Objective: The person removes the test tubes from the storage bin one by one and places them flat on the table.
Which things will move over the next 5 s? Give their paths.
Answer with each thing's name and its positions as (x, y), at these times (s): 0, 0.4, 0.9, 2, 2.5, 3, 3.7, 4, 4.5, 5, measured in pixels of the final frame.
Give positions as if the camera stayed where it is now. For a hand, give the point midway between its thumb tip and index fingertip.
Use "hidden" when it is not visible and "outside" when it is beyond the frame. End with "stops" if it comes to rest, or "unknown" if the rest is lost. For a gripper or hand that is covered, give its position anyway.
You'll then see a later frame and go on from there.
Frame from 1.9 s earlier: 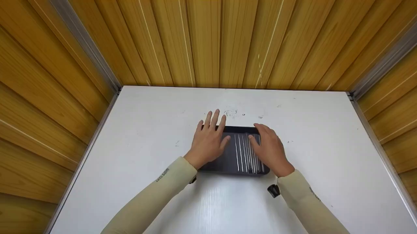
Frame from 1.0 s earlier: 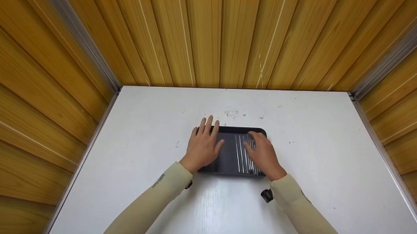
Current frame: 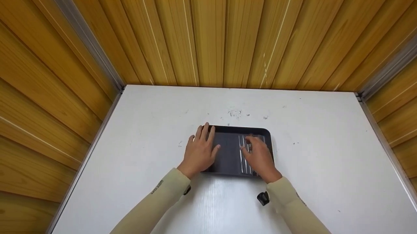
left hand: (220, 138) (216, 142) (211, 146) stops
right hand: (245, 145) (244, 148) (243, 150) (241, 151) (239, 152) (237, 155) (238, 155) (238, 154) (238, 151) (242, 150)

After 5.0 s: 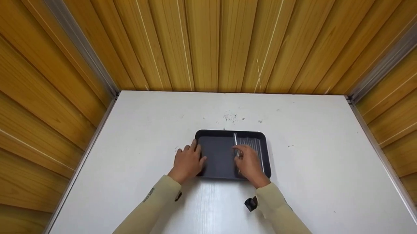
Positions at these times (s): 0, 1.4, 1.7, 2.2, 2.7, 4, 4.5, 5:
clear glass test tube: (238, 154) (250, 152) (251, 152) (256, 152) (260, 152) (268, 152) (269, 153) (271, 153)
right hand: (238, 154) (249, 151) (251, 151) (256, 151) (261, 150) (270, 151) (272, 151) (274, 152)

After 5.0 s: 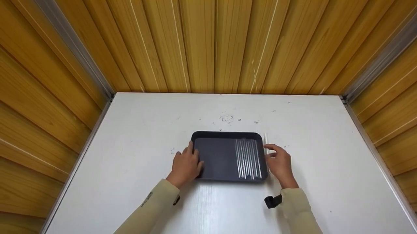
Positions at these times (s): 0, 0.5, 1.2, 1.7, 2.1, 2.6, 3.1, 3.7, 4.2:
right hand: (270, 152) (271, 154) (271, 158) (271, 159) (271, 160) (272, 154) (270, 149) (262, 149) (255, 151)

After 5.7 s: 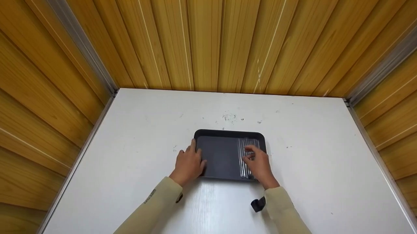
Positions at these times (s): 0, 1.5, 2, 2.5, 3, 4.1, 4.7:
clear glass test tube: (240, 158) (238, 157) (236, 157) (236, 156) (238, 155) (245, 154) (250, 153)
right hand: (247, 155) (239, 159) (237, 161) (237, 160) (239, 158) (244, 157) (249, 156)

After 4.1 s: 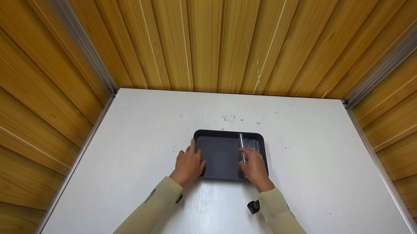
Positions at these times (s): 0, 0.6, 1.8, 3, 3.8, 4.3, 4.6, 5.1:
clear glass test tube: (244, 154) (249, 153) (261, 154) (270, 155) (270, 157) stops
right hand: (243, 157) (248, 157) (260, 155) (272, 155) (274, 157) (273, 160) stops

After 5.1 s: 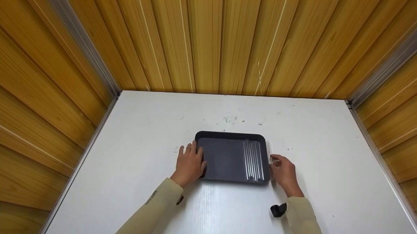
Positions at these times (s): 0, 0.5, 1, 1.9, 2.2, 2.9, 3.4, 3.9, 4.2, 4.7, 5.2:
right hand: (275, 162) (273, 156) (265, 155) (253, 158) (251, 159) (247, 162) stops

